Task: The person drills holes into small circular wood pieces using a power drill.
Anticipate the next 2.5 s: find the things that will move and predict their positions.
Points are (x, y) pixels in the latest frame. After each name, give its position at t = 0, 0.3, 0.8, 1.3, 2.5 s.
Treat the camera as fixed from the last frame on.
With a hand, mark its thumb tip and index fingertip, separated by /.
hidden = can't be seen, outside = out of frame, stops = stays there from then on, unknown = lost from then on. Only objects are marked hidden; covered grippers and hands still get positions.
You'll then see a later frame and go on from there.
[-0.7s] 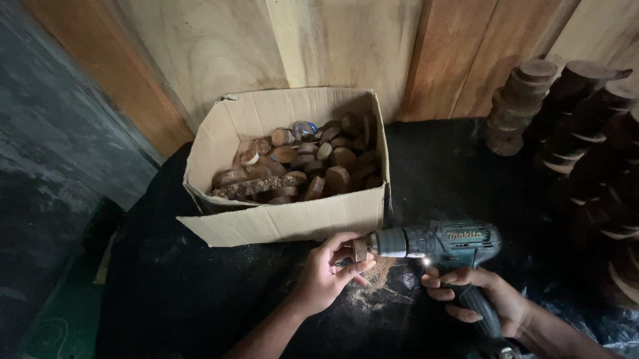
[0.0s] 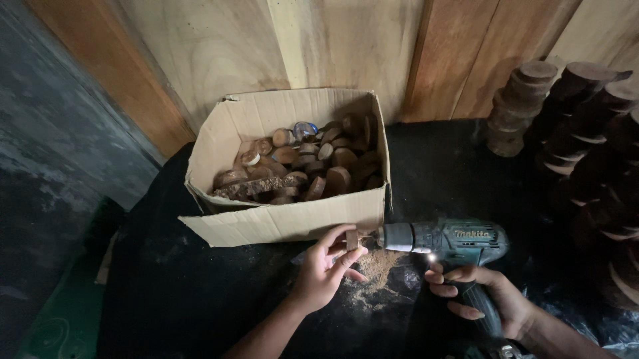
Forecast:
small round wood piece: (351, 240) (339, 232) (334, 242) (340, 246) (344, 249)
left hand: (359, 253)/(359, 229) (348, 245)/(357, 231) (334, 238)/(348, 227) (350, 248)/(358, 231) (355, 255)/(347, 237)
right hand: (449, 277)/(440, 272) (452, 272)/(432, 269) (452, 273)/(427, 264) (445, 272)/(423, 266) (443, 270)/(423, 275)

